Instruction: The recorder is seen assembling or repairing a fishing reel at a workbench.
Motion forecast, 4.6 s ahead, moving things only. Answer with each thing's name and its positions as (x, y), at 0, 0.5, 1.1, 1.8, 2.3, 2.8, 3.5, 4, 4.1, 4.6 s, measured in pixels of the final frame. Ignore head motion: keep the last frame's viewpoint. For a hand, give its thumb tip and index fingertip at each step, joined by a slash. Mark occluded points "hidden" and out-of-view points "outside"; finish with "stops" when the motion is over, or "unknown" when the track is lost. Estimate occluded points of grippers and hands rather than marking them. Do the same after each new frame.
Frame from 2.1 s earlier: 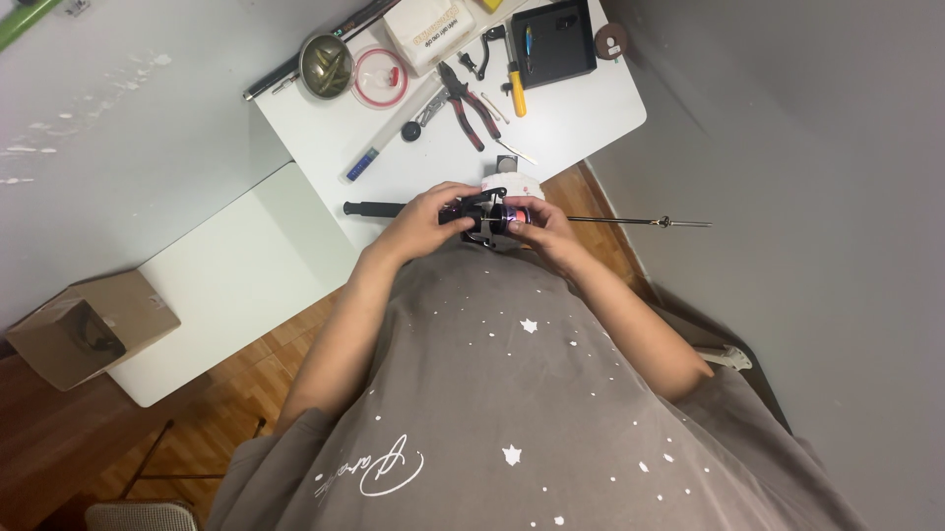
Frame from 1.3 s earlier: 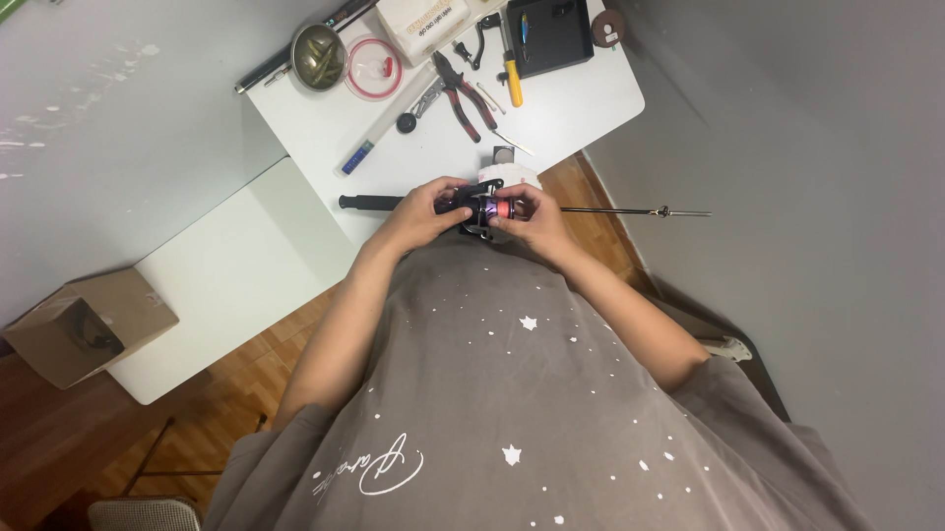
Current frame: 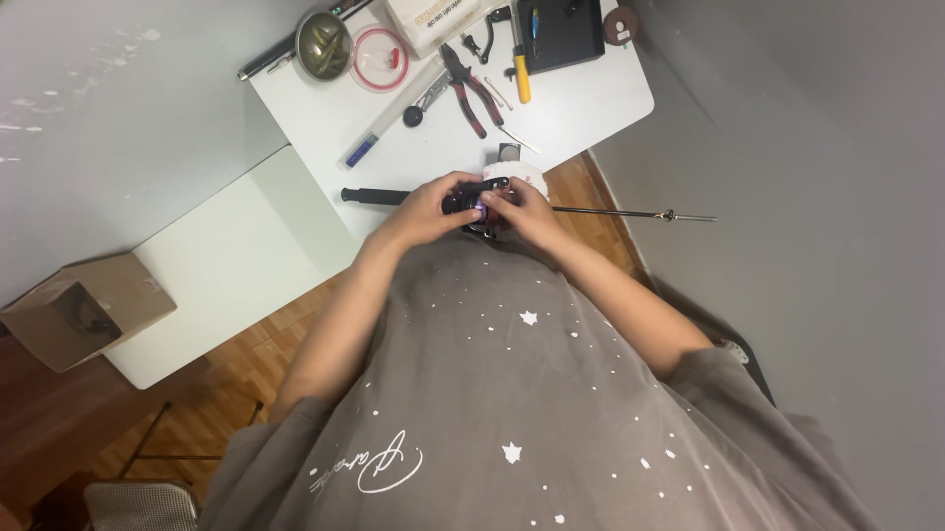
round black drag knob: (413, 115) (413, 115) (413, 115) (413, 115) (413, 115) (413, 115) (413, 115) (414, 126) (419, 126) (452, 126)
left hand: (479, 216)/(479, 181) (476, 204)/(477, 182) (493, 227)/(493, 201) (499, 231)/(501, 187) (440, 215)/(442, 195) (452, 221)/(454, 203) (453, 221)/(449, 193) stops
right hand: (487, 197)/(494, 200) (511, 227)/(508, 205) (509, 214)/(510, 215) (517, 204)/(518, 224) (538, 167)/(533, 183) (523, 160)/(518, 171) (435, 131)/(416, 126) (431, 140)/(425, 139) (433, 146)/(428, 146) (461, 139)/(451, 119)

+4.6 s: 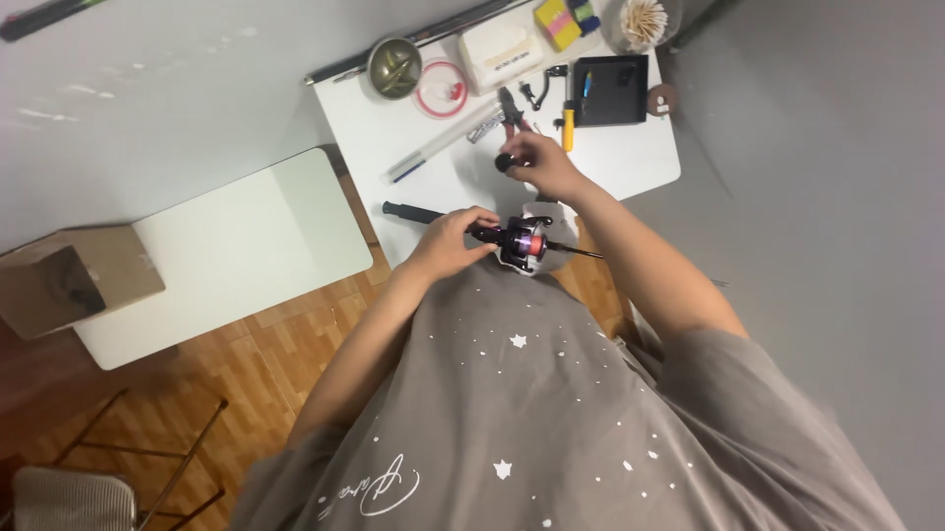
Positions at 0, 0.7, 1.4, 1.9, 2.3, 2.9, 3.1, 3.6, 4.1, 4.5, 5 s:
round black drag knob: (505, 161) (587, 227) (564, 227) (528, 207) (500, 205) (493, 206) (495, 204) (518, 207) (533, 223) stops
cotton swab: (544, 139) (544, 139) (544, 139) (544, 139) (544, 139) (544, 139) (544, 141) (563, 187) (551, 224) (549, 229) (557, 223)
left hand: (493, 249)/(495, 221) (578, 255)/(580, 214) (567, 255)/(569, 214) (531, 225)/(526, 199) (504, 221)/(501, 193) (497, 222)/(491, 195) (500, 224)/(492, 190) (523, 229)/(513, 193) (535, 242)/(535, 206) (535, 242)/(534, 210) (529, 249)/(532, 211)
right hand: (510, 173)/(505, 154) (589, 233)/(599, 239) (576, 227)/(583, 229) (563, 199)/(564, 189) (558, 170)/(560, 164) (548, 150)/(556, 152) (546, 142)/(558, 138) (575, 189)/(557, 182) (553, 229)/(564, 222) (552, 236)/(564, 228) (565, 229)/(572, 227)

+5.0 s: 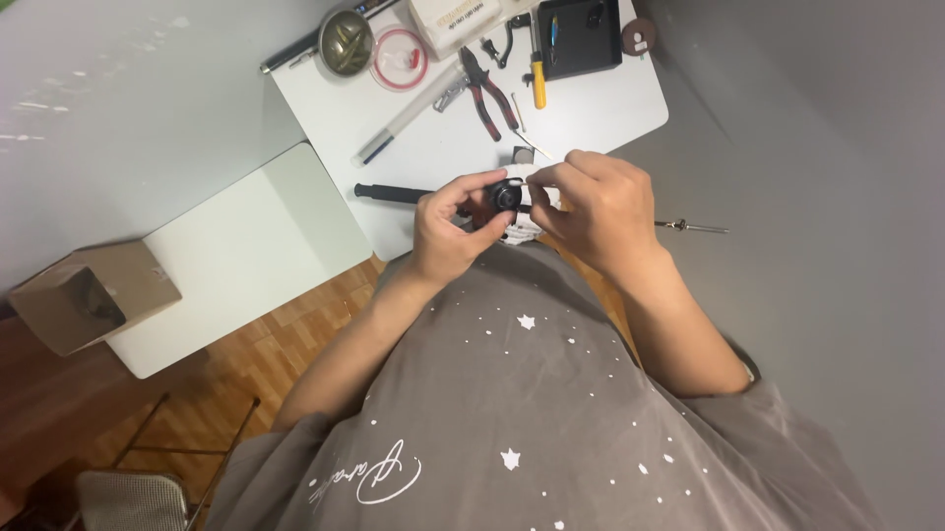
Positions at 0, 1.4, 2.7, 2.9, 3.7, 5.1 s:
cotton swab: (524, 181) (520, 186) (515, 193) (509, 195) (515, 202) (522, 195)
left hand: (508, 216)/(504, 175) (511, 216)/(515, 172) (504, 215)/(500, 171) (506, 217)/(507, 174) (508, 212)/(491, 174) (510, 215)/(482, 184)

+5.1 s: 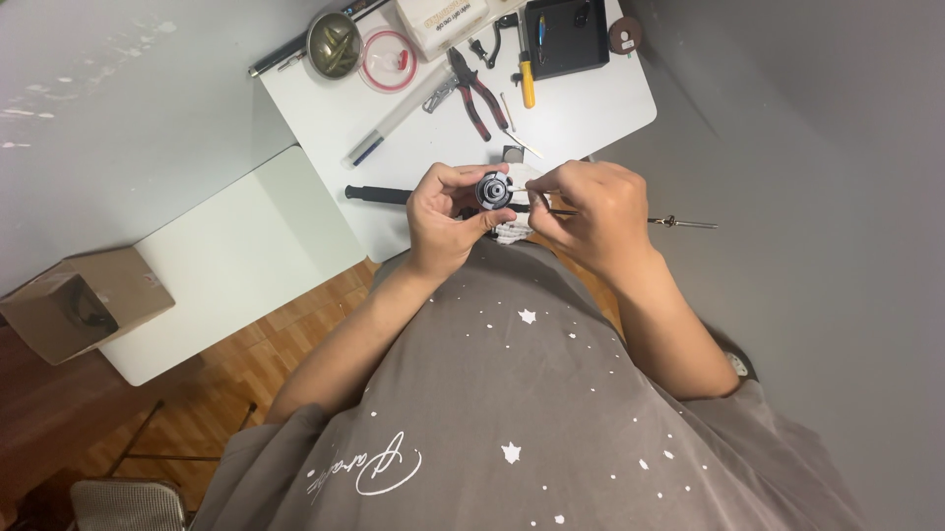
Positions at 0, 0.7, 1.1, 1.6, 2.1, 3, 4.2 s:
left hand: (508, 213)/(480, 183) (509, 212)/(483, 181) (511, 214)/(483, 183) (511, 214)/(481, 182) (510, 214)/(486, 183) (510, 211)/(483, 180) (516, 222)/(512, 186)

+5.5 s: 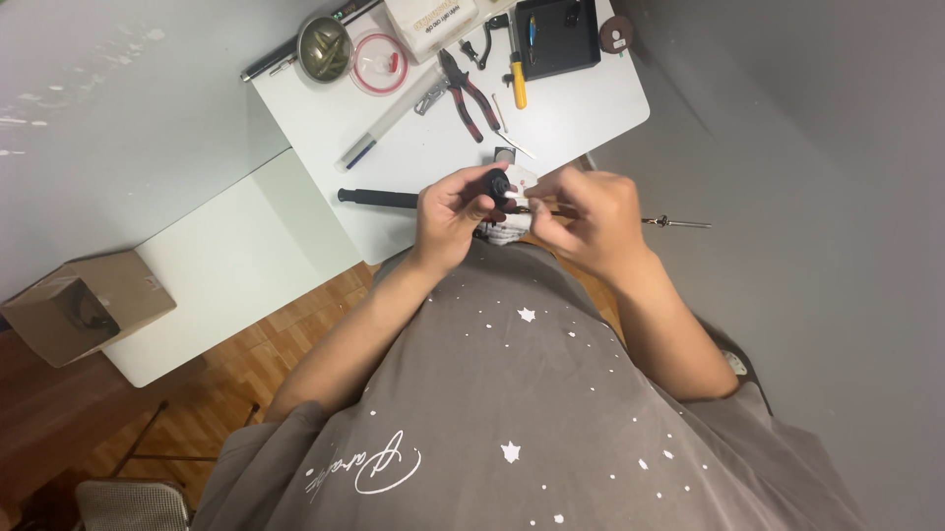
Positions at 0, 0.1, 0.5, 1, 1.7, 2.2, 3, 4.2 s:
cotton swab: (523, 196) (516, 197) (513, 199) (514, 208) (512, 208) (512, 208) (538, 201) (553, 183)
left hand: (491, 202)/(504, 167) (489, 202)/(504, 168) (495, 211)/(505, 178) (483, 200)/(500, 176) (490, 210)/(508, 178) (491, 210)/(505, 177) (501, 215)/(506, 168) (519, 221)/(515, 175)
right hand: (534, 201)/(541, 196) (527, 207)/(531, 197) (519, 208)/(529, 201) (526, 214)/(540, 205) (524, 216)/(539, 212) (526, 216)/(529, 210) (543, 204)/(550, 199) (554, 183)/(562, 182)

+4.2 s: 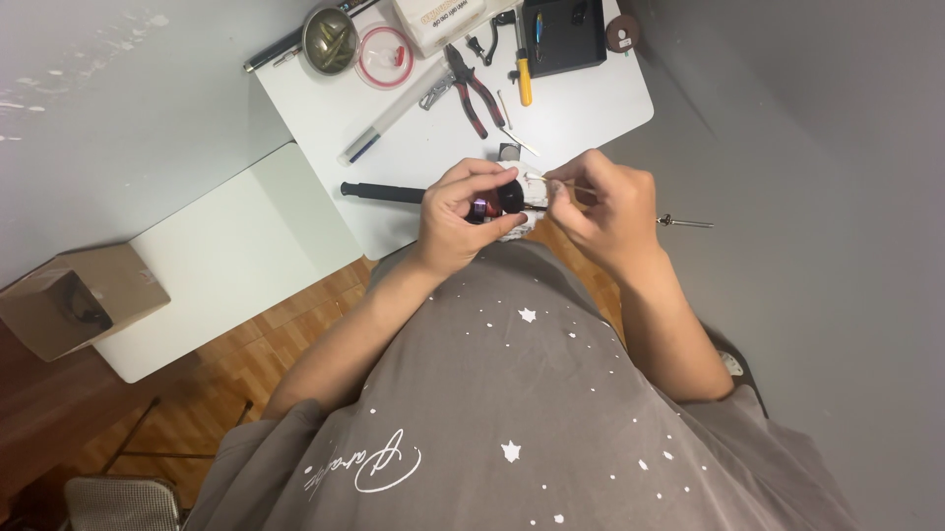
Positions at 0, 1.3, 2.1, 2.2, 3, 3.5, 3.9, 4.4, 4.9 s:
cotton swab: (555, 181) (542, 187) (542, 193) (532, 195) (535, 201) (542, 186) (545, 197) (548, 193) (553, 195)
left hand: (521, 220)/(517, 174) (513, 211)/(518, 168) (514, 212)/(520, 163) (512, 213)/(524, 167) (513, 215)/(524, 162) (507, 218)/(529, 163) (506, 221)/(528, 162) (490, 207)/(529, 169) (484, 192)/(526, 173)
right hand: (557, 182)/(564, 181) (545, 195)/(552, 187) (543, 199)/(552, 192) (536, 204)/(545, 194) (541, 206)/(551, 200) (544, 193)/(558, 188) (549, 199)/(559, 197) (553, 194)/(558, 193) (555, 195)/(561, 189)

